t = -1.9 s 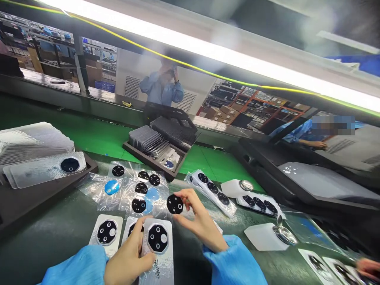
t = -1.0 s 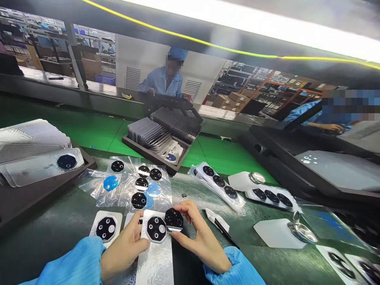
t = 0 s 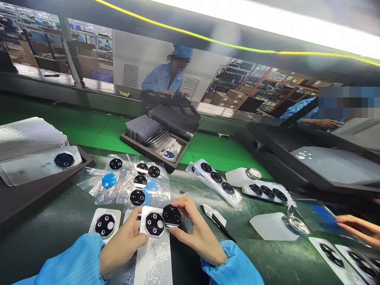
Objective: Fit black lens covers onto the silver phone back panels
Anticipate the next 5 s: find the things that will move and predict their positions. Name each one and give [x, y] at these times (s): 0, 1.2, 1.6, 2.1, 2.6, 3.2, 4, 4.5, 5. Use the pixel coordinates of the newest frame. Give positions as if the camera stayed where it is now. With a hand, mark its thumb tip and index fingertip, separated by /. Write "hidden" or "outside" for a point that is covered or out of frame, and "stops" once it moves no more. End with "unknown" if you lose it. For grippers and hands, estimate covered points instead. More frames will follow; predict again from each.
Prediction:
silver phone back panel: [153, 250] [153, 254] [151, 256] [145, 260] [141, 249] [139, 254] [141, 256] [63, 168] [37, 168]
black round lens cover: [172, 215] [157, 227] [156, 228] [154, 232] [149, 225] [148, 225] [152, 237] [81, 159] [68, 160]
left hand: [151, 238]/[154, 210] [151, 243]/[155, 212] [149, 242]/[148, 209] [150, 229]/[147, 213] [146, 214]/[149, 209] [154, 236]/[150, 215] [151, 227]/[151, 226] [69, 163]/[72, 163] [69, 152]/[75, 153]
right hand: [174, 226]/[170, 209] [163, 240]/[156, 219] [155, 240]/[155, 220] [146, 244]/[156, 227] [163, 216]/[156, 211] [156, 225]/[154, 220] [154, 223]/[162, 234] unknown

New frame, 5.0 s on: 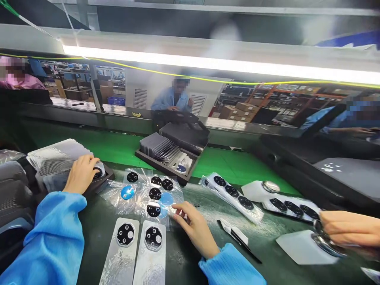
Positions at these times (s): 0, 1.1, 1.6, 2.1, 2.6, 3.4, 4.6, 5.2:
silver phone back panel: [150, 258] [150, 266] [161, 263] [166, 246] [165, 243] [164, 244] stops
black round lens cover: [154, 210] [153, 208] [182, 203] [184, 206] [183, 209] [183, 210] [177, 219] [167, 228]
left hand: [100, 165]/[103, 165] [150, 263]/[153, 230] [159, 261]/[166, 223] [161, 245]/[162, 213] [161, 242]/[163, 212] [162, 242]/[163, 210] [161, 240]/[164, 212] [159, 243]/[166, 216]
right hand: [172, 213]/[170, 211] [156, 217]/[150, 202] [181, 209]/[183, 197] [183, 210]/[184, 201] [182, 213]/[184, 204] [183, 214]/[182, 204] [179, 226]/[177, 211] [172, 238]/[167, 218]

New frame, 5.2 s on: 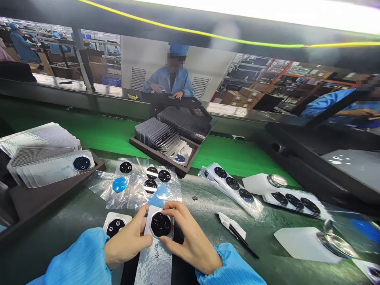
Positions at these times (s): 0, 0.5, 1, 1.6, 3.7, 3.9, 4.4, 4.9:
silver phone back panel: [154, 250] [154, 251] [155, 252] [155, 253] [145, 251] [143, 253] [142, 253] [150, 258]
black round lens cover: [161, 224] [161, 225] [161, 226] [160, 226] [154, 222] [153, 223] [153, 222] [157, 234]
right hand: [165, 236]/[161, 217] [166, 237]/[161, 217] [166, 238]/[161, 219] [166, 238]/[162, 220] [165, 218]/[160, 211] [163, 220]/[160, 213] [160, 228]/[157, 212] [162, 218]/[164, 228]

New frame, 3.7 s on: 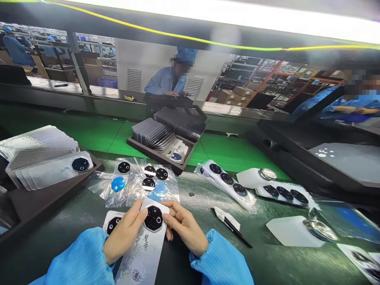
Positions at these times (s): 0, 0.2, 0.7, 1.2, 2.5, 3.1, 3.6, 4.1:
silver phone back panel: [144, 245] [143, 247] [141, 247] [149, 250] hidden [60, 172] stops
silver phone back panel: [111, 232] [111, 232] [111, 232] [111, 232] [111, 232] [109, 253] [110, 255] [147, 250]
black round lens cover: [153, 218] [152, 219] [152, 218] [156, 229] hidden hidden hidden hidden
black round lens cover: [148, 184] [148, 184] [148, 184] [148, 184] [148, 184] [146, 184] [147, 188] [175, 195]
right hand: [163, 214]/[158, 208] [161, 215]/[158, 209] [158, 223]/[155, 209] [160, 214]/[162, 224] [160, 191]/[158, 187] [148, 191]/[148, 180] [149, 194]/[144, 180] [175, 201]/[174, 188]

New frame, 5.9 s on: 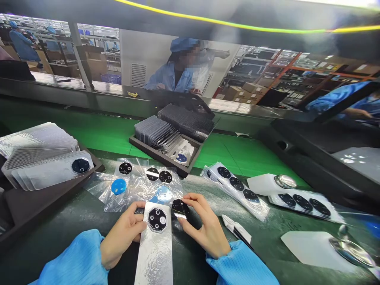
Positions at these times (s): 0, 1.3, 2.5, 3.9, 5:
silver phone back panel: [155, 246] [155, 250] [155, 253] [150, 263] [158, 255]
black round lens cover: [180, 209] [162, 225] [160, 226] [157, 235] [162, 227]
left hand: [155, 219]/[151, 208] [157, 224]/[155, 211] [156, 226]/[155, 210] [153, 224]/[156, 211] [163, 252]/[162, 210]
right hand: [182, 215]/[181, 203] [167, 234]/[163, 214] [166, 237]/[158, 215] [156, 241]/[152, 221] [165, 232]/[163, 210]

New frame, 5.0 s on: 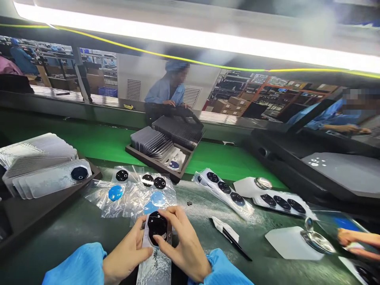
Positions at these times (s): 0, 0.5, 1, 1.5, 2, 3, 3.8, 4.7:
silver phone back panel: [154, 256] [149, 250] [148, 251] [148, 251] [148, 252] [148, 253] [148, 254] [146, 258]
black round lens cover: [157, 227] [168, 217] [167, 217] [166, 219] [165, 218] [154, 229] [154, 230] [154, 232]
left hand: [158, 250]/[157, 213] [150, 236]/[153, 212] [151, 234]/[153, 213] [149, 235]/[153, 213] [149, 236]/[152, 215] [153, 235]/[154, 213] [152, 239]/[155, 214] [151, 239]/[154, 216]
right hand: [161, 233]/[158, 212] [170, 223]/[168, 208] [168, 225]/[167, 209] [167, 226]/[165, 210] [166, 227]/[164, 211] [157, 238]/[153, 218] [157, 239]/[153, 219] [155, 242]/[152, 221]

